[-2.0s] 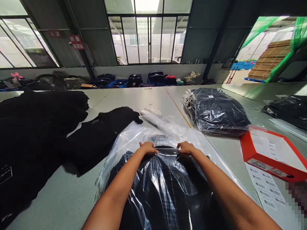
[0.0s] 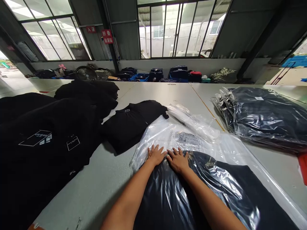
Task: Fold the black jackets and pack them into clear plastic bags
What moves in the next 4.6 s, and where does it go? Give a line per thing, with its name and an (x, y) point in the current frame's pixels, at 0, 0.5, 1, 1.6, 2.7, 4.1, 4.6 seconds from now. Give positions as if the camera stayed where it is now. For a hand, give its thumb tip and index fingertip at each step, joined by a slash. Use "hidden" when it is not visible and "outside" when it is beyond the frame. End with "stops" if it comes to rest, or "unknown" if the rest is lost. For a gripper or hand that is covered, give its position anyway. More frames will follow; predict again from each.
black jacket in clear plastic bag: (192, 193) (191, 185) (191, 184) (184, 175) (182, 171) (189, 186) (193, 189)
right hand: (167, 155)/(167, 149) (159, 151)/(160, 145) (160, 152)/(163, 146) (152, 137)/(151, 134) (160, 130)/(159, 130) unknown

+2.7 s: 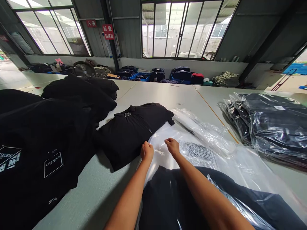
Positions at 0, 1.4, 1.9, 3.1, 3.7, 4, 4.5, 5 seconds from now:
black jacket in clear plastic bag: (197, 201) (204, 219) (211, 226) outside (211, 228) (213, 229) outside (210, 222)
left hand: (149, 146)/(151, 145) (179, 166)/(169, 154) (209, 174)/(197, 162) (212, 175)/(196, 162) (241, 185)/(224, 169) (237, 184)/(223, 169) (245, 181)/(236, 171) (265, 194)/(249, 178)

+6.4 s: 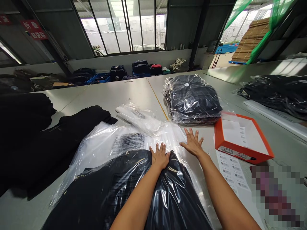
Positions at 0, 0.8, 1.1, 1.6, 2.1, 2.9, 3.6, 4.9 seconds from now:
black jacket in clear plastic bag: (130, 193) (130, 194) (130, 194) (131, 191) (131, 190) (131, 189) (133, 191) (130, 205)
right hand: (184, 142)/(186, 127) (188, 147)/(182, 141) (183, 146)/(183, 144) (180, 145)/(183, 145) (182, 147)/(179, 138) (181, 145)/(181, 146) (184, 145)/(181, 140) (168, 167)/(178, 157)

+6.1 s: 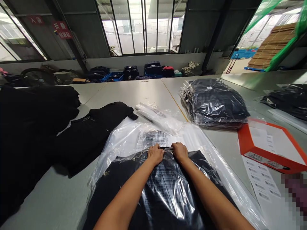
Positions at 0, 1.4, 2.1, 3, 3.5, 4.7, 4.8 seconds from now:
black jacket in clear plastic bag: (156, 190) (159, 193) (159, 194) (153, 188) (154, 184) (154, 194) (154, 193)
left hand: (164, 150)/(163, 153) (148, 146)/(153, 143) (140, 148)/(143, 148) (112, 148)/(112, 143) (112, 148)/(109, 146) (109, 147)/(110, 146) (109, 146)/(109, 147)
right hand: (174, 147)/(171, 147) (158, 152)/(160, 147) (145, 152)/(148, 148) (141, 152)/(144, 147) stops

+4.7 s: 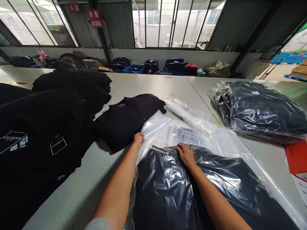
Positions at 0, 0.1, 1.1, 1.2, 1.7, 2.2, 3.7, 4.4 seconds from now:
black jacket in clear plastic bag: (193, 190) (192, 189) (191, 187) (190, 186) (188, 186) (190, 192) (191, 196) (192, 196)
left hand: (144, 136)/(144, 135) (143, 135)/(144, 135) (142, 138)/(143, 134) (144, 138)/(145, 133) (160, 149)/(151, 141) (160, 150)/(151, 142) (193, 157)/(185, 147) (200, 163)/(194, 152)
right hand: (178, 147)/(177, 144) (177, 147)/(177, 143) (172, 146)/(173, 141) (169, 146)/(170, 144) (165, 149)/(169, 145) (165, 151)/(168, 145) (206, 156)/(208, 151) (230, 161)/(231, 157)

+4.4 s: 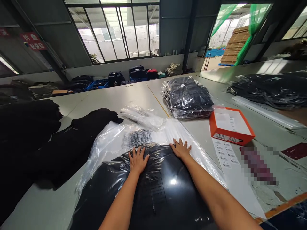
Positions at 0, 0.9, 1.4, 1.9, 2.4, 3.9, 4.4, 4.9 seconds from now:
black jacket in clear plastic bag: (144, 188) (148, 186) (148, 183) (149, 179) (147, 184) (147, 158) (141, 143) (145, 155)
left hand: (148, 155)/(144, 148) (144, 151)/(142, 146) (132, 153)/(125, 150) (131, 153)/(125, 147) (123, 151)/(113, 151) (122, 129)/(120, 130) (131, 156)/(132, 151) (140, 166)/(135, 153)
right hand: (171, 143)/(174, 139) (172, 143)/(175, 139) (172, 142)/(175, 138) (173, 142)/(175, 138) (172, 141)/(174, 138) (176, 125)/(178, 123) (178, 144)/(175, 145) (158, 159)/(159, 147)

